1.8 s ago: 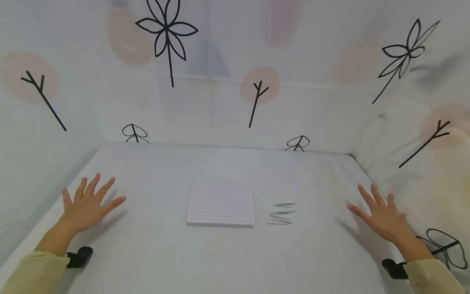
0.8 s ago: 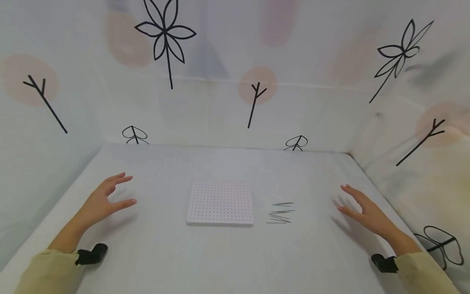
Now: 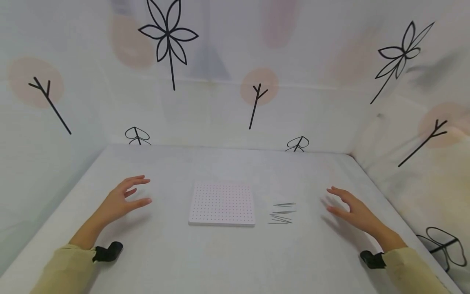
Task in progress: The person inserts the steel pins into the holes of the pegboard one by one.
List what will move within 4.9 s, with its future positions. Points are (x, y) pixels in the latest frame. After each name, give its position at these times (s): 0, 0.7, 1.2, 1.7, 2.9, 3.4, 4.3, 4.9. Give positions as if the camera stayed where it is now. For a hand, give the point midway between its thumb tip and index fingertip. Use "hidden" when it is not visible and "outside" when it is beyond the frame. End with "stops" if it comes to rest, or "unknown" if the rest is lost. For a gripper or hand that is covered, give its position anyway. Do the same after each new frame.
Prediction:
left hand: (155, 192) (169, 193) (177, 194) (183, 197) (201, 209) stops
right hand: (336, 201) (327, 201) (318, 201) (312, 201) (299, 204) (294, 204) (290, 205) (290, 203)

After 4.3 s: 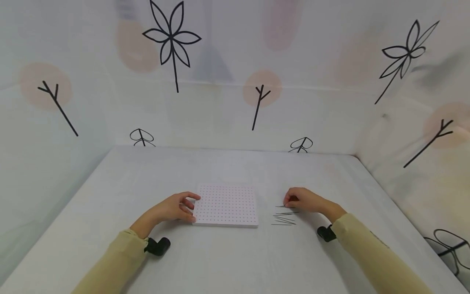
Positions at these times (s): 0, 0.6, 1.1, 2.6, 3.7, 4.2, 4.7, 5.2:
thin steel pin: (288, 205) (287, 204) (284, 198) (265, 200) (249, 200) (240, 201) (231, 203) (223, 203)
right hand: (293, 206) (293, 204) (292, 199) (273, 200) (256, 198) (247, 199) (239, 201) (231, 202)

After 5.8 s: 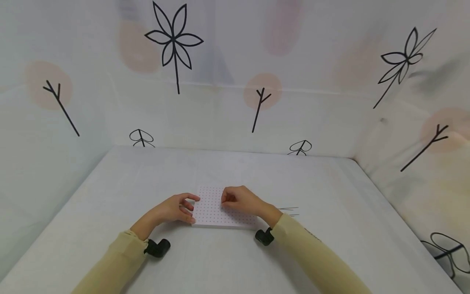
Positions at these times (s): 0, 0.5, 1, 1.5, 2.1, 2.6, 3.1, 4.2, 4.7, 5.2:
thin steel pin: (288, 207) (288, 207) (288, 207) (288, 207) (288, 207) (288, 207) (288, 207) (288, 213) (285, 203) (276, 202)
right hand: (229, 206) (232, 206) (243, 207) (257, 209) (281, 212) (291, 211) (292, 210) (294, 212) (291, 205) (282, 204)

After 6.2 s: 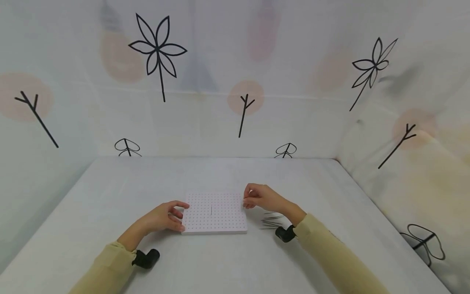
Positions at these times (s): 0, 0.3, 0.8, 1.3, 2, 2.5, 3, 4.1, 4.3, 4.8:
thin steel pin: (244, 204) (237, 207) (228, 209) (219, 211) (215, 209) stops
right hand: (251, 202) (245, 203) (236, 205) (228, 207) (223, 205) (221, 211) (223, 212) (240, 212) (243, 212) (251, 212)

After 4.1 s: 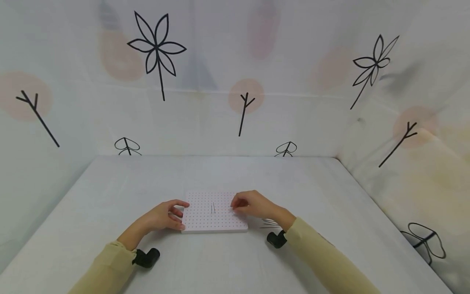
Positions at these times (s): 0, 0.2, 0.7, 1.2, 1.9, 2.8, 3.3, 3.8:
right hand: (240, 211) (243, 211) (251, 211) (260, 212) (272, 213) (278, 213) (278, 213) (277, 209)

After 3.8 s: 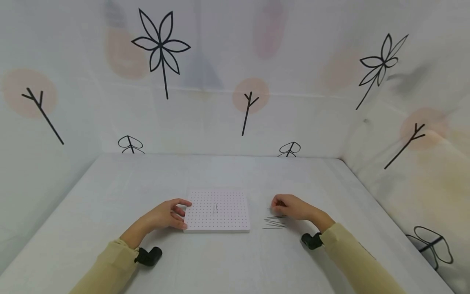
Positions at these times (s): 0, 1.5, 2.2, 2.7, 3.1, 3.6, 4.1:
thin steel pin: (274, 207) (250, 203) (238, 205) (230, 208) (221, 210) stops
right hand: (280, 210) (257, 203) (246, 204) (238, 206) (230, 208) stops

